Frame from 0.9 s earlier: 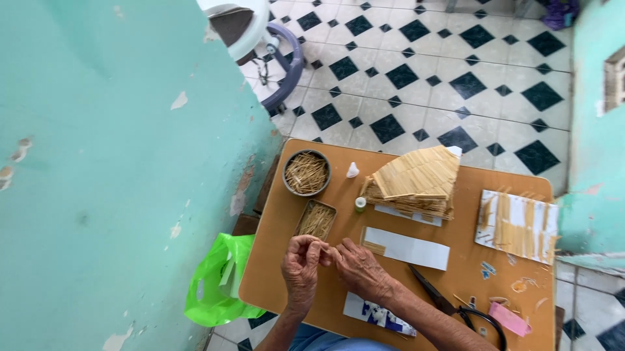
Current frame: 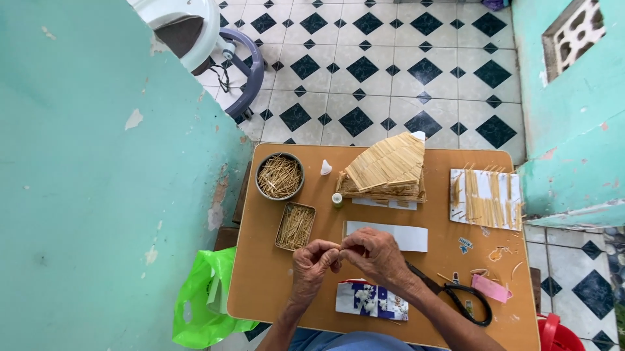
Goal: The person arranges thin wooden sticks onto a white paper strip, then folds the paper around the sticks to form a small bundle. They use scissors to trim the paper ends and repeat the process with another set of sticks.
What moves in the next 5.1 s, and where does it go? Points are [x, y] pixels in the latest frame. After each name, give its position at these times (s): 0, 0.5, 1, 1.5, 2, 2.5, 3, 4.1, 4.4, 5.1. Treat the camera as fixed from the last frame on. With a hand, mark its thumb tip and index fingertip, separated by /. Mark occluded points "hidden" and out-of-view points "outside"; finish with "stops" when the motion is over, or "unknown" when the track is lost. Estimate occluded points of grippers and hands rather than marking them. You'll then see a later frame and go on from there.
large black scissors: [452, 291] [452, 291] [452, 291] [452, 291] [452, 291] [452, 291] [452, 291] [452, 291] [436, 292] [453, 309]
small bunch of thin wooden sticks: [339, 248] [340, 254] [347, 253] [354, 252] [361, 250] [379, 235] [383, 245] [403, 287] [402, 285] [388, 251]
left hand: [337, 251]/[340, 250] [341, 260]/[345, 259] [350, 267]/[350, 262] [345, 270]/[349, 264] [364, 257]/[365, 250] [377, 244]/[377, 245] [377, 239]/[385, 249] [408, 291]/[405, 291] [403, 290]/[404, 290] [391, 258]/[389, 258]
right hand: [340, 251]/[345, 249] [339, 260]/[336, 254] [345, 265]/[350, 261] [347, 267]/[351, 266] [363, 252]/[362, 249] [385, 245]/[381, 227] [385, 229]/[382, 235] [406, 290]/[407, 279] [449, 321]/[458, 294] [475, 337]/[466, 321]

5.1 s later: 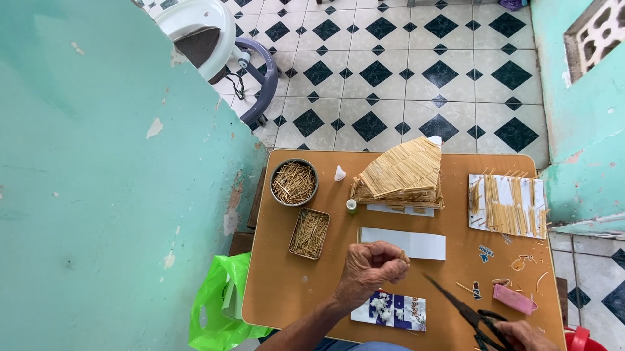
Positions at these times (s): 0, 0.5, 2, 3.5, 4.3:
large black scissors: [474, 318] [500, 304] [508, 263] [517, 251] [554, 210]
small bunch of thin wooden sticks: [403, 256] [417, 254] [447, 248] [464, 236] [499, 181]
left hand: [407, 264]/[405, 264] [416, 261]/[419, 256] [450, 258]/[453, 254] [465, 243]/[471, 238] [498, 189]/[507, 184]
right hand: [498, 348]/[487, 331] [493, 336]/[489, 298] [495, 290]/[496, 271] [509, 285]/[519, 265] [538, 235]/[555, 216]

